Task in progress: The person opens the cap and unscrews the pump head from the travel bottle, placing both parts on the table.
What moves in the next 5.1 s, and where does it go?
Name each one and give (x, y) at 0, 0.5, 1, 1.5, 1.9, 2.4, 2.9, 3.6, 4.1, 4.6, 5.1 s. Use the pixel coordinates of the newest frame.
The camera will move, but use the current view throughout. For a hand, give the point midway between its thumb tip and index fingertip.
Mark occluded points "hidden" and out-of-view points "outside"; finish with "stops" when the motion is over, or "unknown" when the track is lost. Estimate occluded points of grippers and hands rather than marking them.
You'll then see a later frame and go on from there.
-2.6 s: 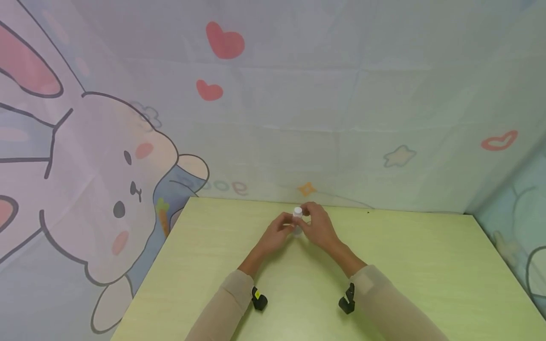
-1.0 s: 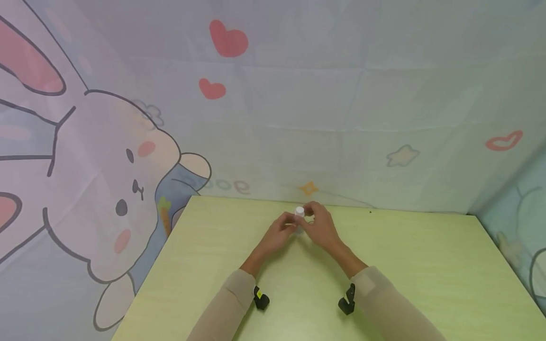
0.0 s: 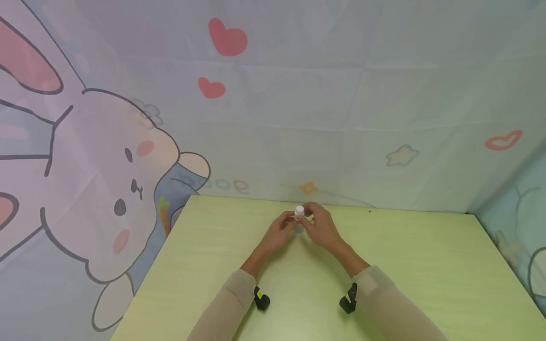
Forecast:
white pump head: (299, 211) (300, 211) (299, 211) (299, 212) (301, 211) (301, 210) (304, 208) (307, 207) (309, 207) (312, 206) (316, 206)
right hand: (295, 210) (295, 210) (295, 210) (295, 212) (296, 211) (297, 210) (300, 207) (303, 206) (305, 207) (307, 206) (311, 205)

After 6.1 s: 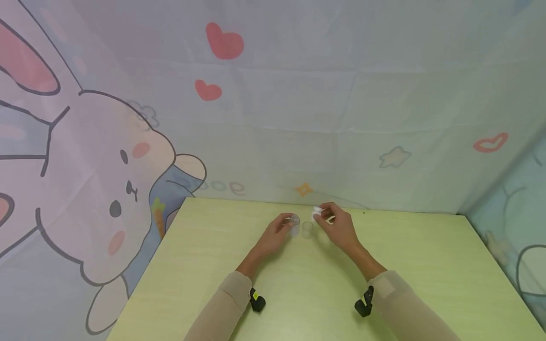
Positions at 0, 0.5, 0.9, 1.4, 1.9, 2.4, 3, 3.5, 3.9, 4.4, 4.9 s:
white pump head: (317, 211) (319, 214) (321, 217) (322, 220) (321, 222) (321, 225) (321, 228) (320, 230) stops
right hand: (312, 209) (314, 211) (315, 213) (316, 216) (317, 219) (317, 222) stops

